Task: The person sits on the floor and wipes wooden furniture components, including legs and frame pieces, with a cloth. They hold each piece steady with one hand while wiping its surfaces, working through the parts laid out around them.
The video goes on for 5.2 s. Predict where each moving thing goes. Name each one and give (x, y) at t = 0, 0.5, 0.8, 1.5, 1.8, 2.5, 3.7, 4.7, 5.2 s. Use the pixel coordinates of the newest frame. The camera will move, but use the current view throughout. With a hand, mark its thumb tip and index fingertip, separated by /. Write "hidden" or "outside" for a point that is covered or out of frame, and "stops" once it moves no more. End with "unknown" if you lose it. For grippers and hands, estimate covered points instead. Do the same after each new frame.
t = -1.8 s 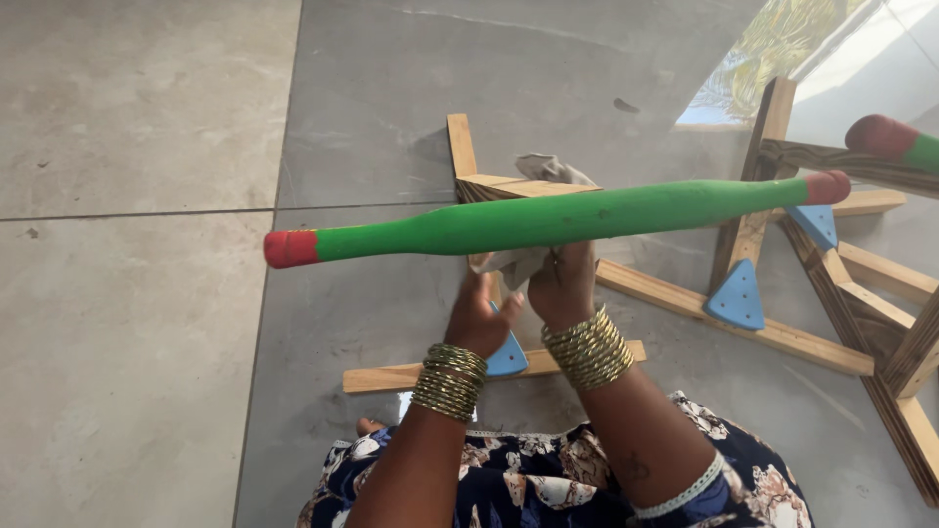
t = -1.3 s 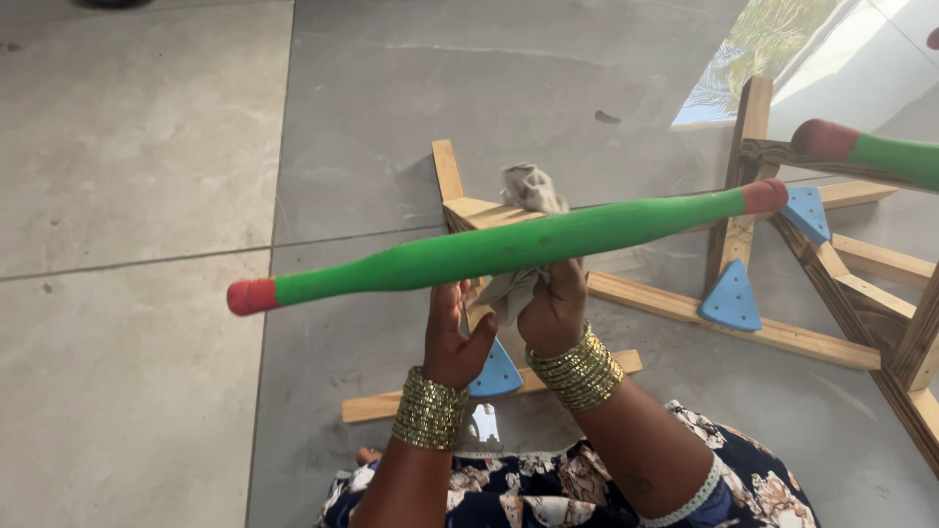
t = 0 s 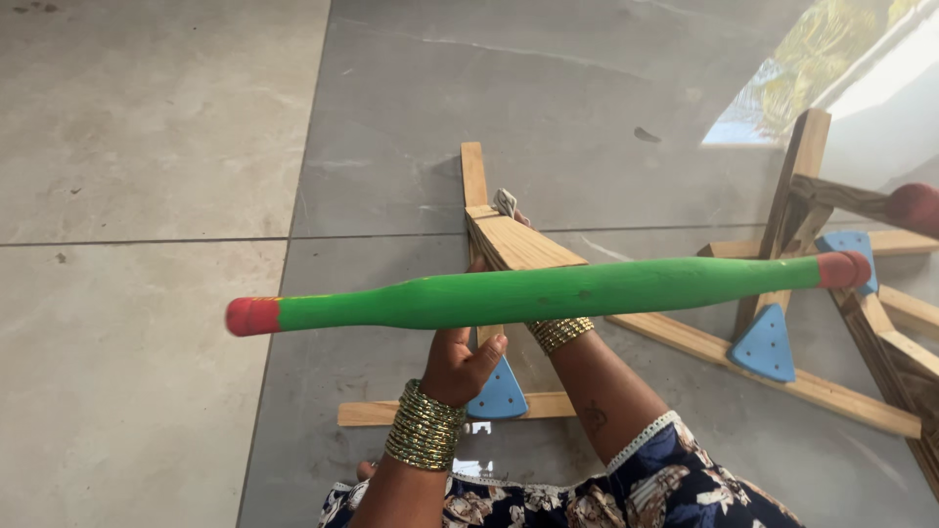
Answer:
wooden walker frame with green red-tipped handlebar: (514, 267) (521, 256) (533, 259) (542, 263) (536, 261) (529, 262) (510, 257) (487, 248) (490, 239)
grey wiping cloth: (506, 204) (520, 304) (454, 238) (484, 225) (481, 237) (462, 242) (483, 315) (526, 365) (679, 294)
left hand: (500, 337)/(487, 273) (534, 317)/(524, 283) (483, 288)/(467, 245) (507, 261)/(512, 247) (517, 276)/(514, 253) (465, 234)/(474, 223) (490, 322)/(483, 288) (513, 399)/(435, 385) (526, 393)/(451, 380)
right hand: (501, 236)/(508, 211) (528, 326)/(528, 293) (562, 322)/(618, 258) (564, 357)/(585, 271) (561, 359)/(581, 264) (557, 386)/(567, 310) (488, 360)/(485, 305) (547, 393)/(537, 353) (682, 309)/(706, 210)

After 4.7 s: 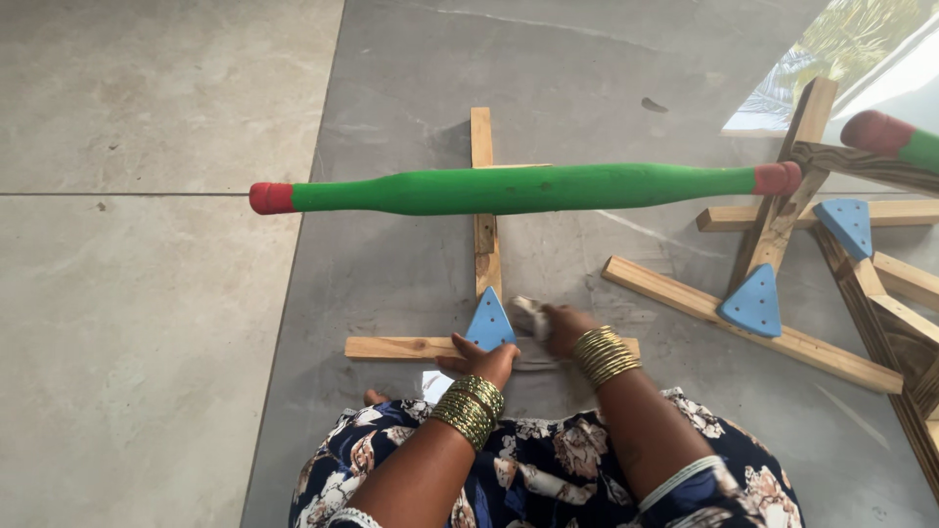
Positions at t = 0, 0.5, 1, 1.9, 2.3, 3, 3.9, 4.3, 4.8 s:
wooden walker frame with green red-tipped handlebar: (496, 205) (498, 196) (487, 180) (461, 144) (442, 126) (490, 170) (548, 194) stops
grey wiping cloth: (531, 318) (660, 216) (564, 215) (542, 157) (520, 152) (566, 235) (521, 262) (554, 303) (510, 269)
left hand: (517, 348)/(445, 335) (530, 342)/(459, 330) (476, 299)/(417, 292) (462, 346)/(420, 333) (452, 333)/(420, 318) (426, 327)/(409, 313) (418, 316)/(409, 300) (418, 319)/(402, 293) (401, 346)/(391, 334)
right hand: (550, 344)/(542, 309) (660, 227)/(687, 137) (555, 244)/(589, 174) (516, 198)/(557, 132) (508, 174)/(512, 123) (543, 256)/(575, 206) (507, 291)/(517, 258) (551, 330)/(555, 323) (513, 299)/(504, 272)

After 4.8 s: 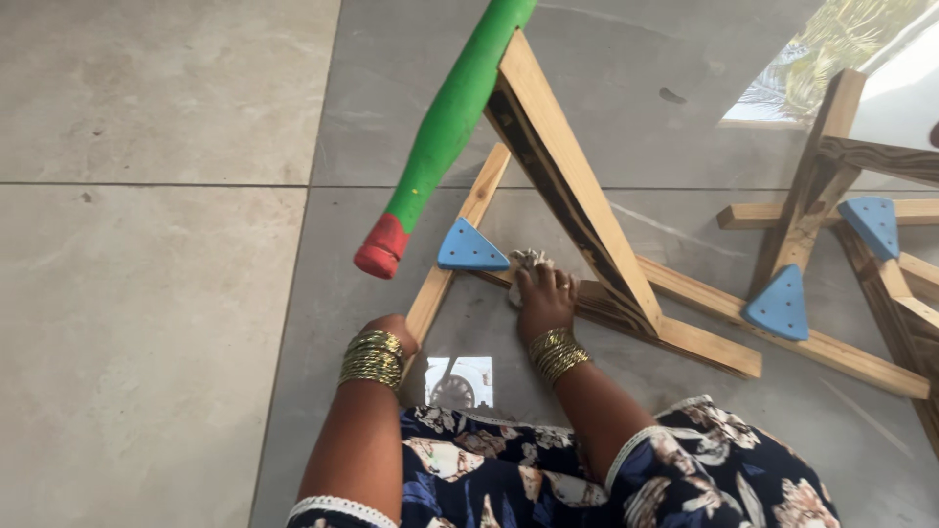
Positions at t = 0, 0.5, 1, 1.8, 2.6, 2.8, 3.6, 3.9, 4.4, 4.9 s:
wooden walker frame with green red-tipped handlebar: (572, 198) (574, 187) (569, 184) (573, 190) (569, 186) (569, 186) (560, 182) (560, 182) (548, 166) (523, 149)
grey wiping cloth: (525, 267) (452, 292) (470, 301) (475, 302) (520, 264) (523, 272) (542, 297) (589, 261) (609, 290) (539, 154)
left hand: (412, 347)/(400, 333) (408, 326)/(411, 316) (408, 330)/(411, 317) (416, 332)/(414, 317) (422, 335)/(412, 320) (421, 330)/(409, 316) (531, 317)/(499, 278) (488, 248)/(448, 197) (553, 255)/(534, 188) (533, 263)/(527, 202)
right hand: (529, 298)/(519, 270) (447, 303)/(457, 277) (470, 312)/(475, 288) (483, 317)/(480, 282) (520, 293)/(513, 254) (540, 301)/(531, 280) (558, 324)/(556, 313) (609, 302)/(599, 270) (619, 316)/(616, 285) (560, 158)/(552, 102)

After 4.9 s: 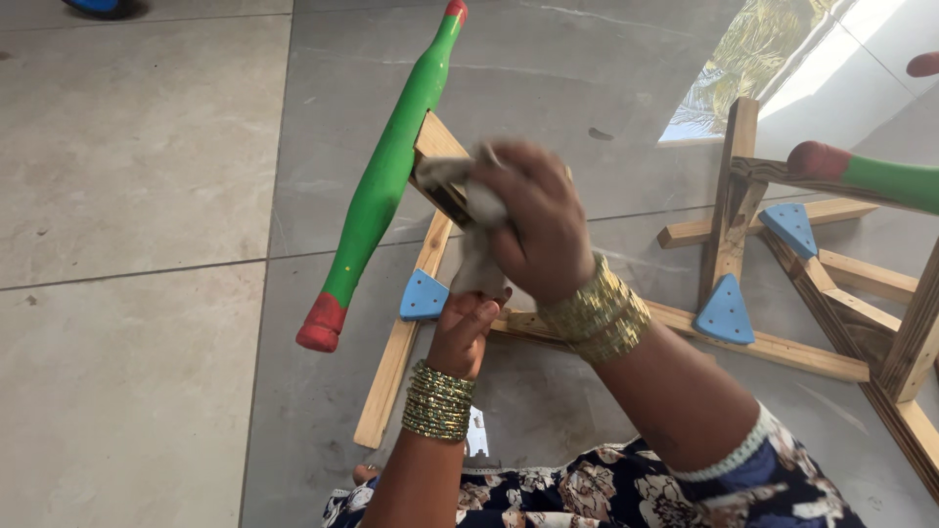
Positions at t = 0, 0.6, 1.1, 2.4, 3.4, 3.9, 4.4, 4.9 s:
wooden walker frame with green red-tipped handlebar: (467, 205) (488, 214) (499, 233) (482, 236) (490, 241) (489, 235) stops
grey wiping cloth: (477, 213) (547, 276) (584, 305) (559, 270) (630, 358) (676, 359) (662, 342) (646, 324)
left hand: (492, 308)/(480, 251) (499, 309)/(482, 240) (495, 315)/(474, 246) (510, 331)/(487, 268) stops
right hand: (497, 213)/(480, 167) (542, 291)/(549, 254) (564, 332)/(584, 289) (542, 315)/(562, 262) (646, 364)/(656, 320) (698, 377)/(714, 356) (617, 360)/(614, 342) (643, 335)/(660, 295)

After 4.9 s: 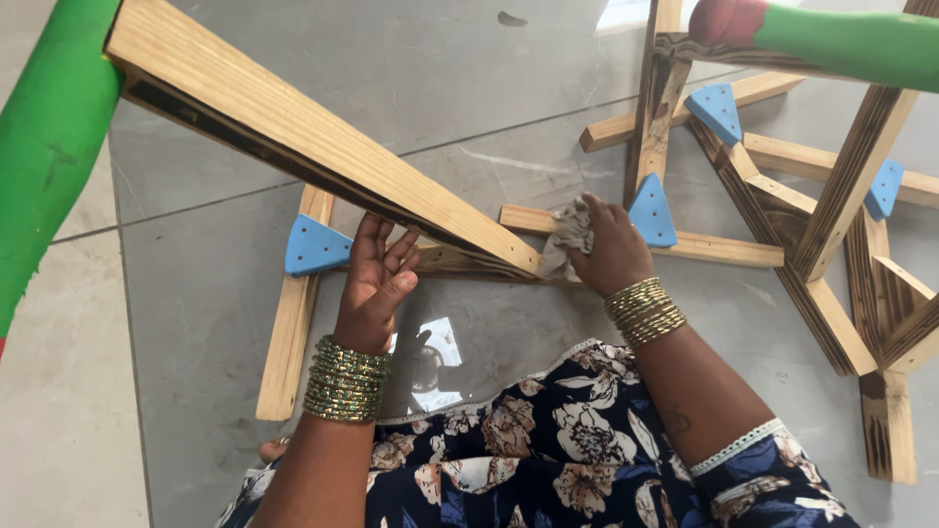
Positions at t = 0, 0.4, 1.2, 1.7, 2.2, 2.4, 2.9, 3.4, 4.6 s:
grey wiping cloth: (569, 238) (552, 247) (544, 265) (542, 261) (539, 258) (549, 287) (553, 293) (587, 268) (507, 216)
right hand: (567, 250)/(582, 204) (538, 289)/(543, 251) (550, 278)/(546, 256) (595, 261)/(605, 254) (543, 261)/(542, 254) (548, 280)/(552, 277) (558, 292)/(562, 282) (574, 272)/(590, 259) (504, 270)/(503, 235)

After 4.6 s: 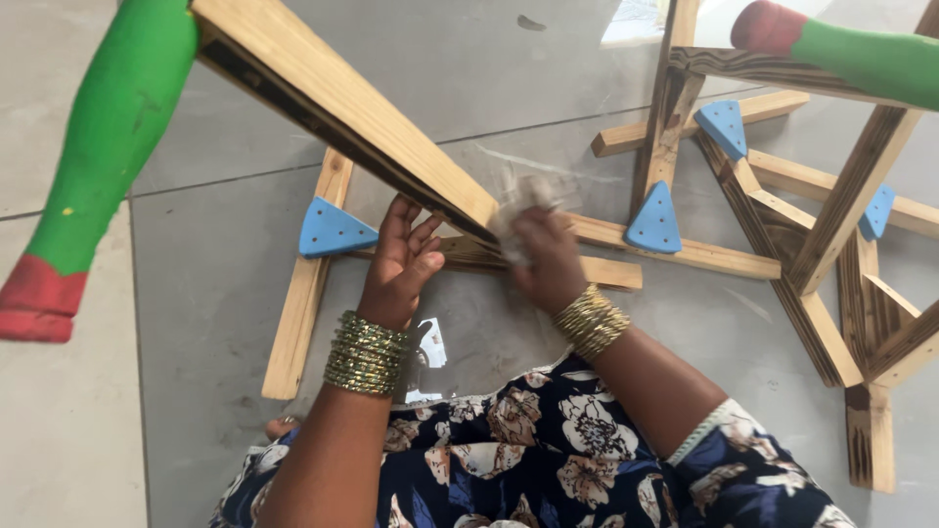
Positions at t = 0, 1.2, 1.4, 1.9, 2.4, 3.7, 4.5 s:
wooden walker frame with green red-tipped handlebar: (389, 147) (406, 146) (412, 143) (415, 138) (411, 141) (398, 138) (380, 152)
grey wiping cloth: (521, 213) (489, 250) (466, 225) (416, 234) (508, 264) (502, 228) (330, 57)
left hand: (438, 258)/(410, 188) (447, 257)/(422, 184) (452, 259)/(423, 185) (456, 257)/(428, 184) (454, 258)/(424, 184) (450, 257)/(421, 185) (447, 230)/(417, 177)
right hand: (514, 265)/(516, 231) (442, 290)/(435, 274) (444, 262)/(444, 234) (437, 277)/(424, 252) (515, 295)/(504, 280) (515, 235)/(515, 196) outside

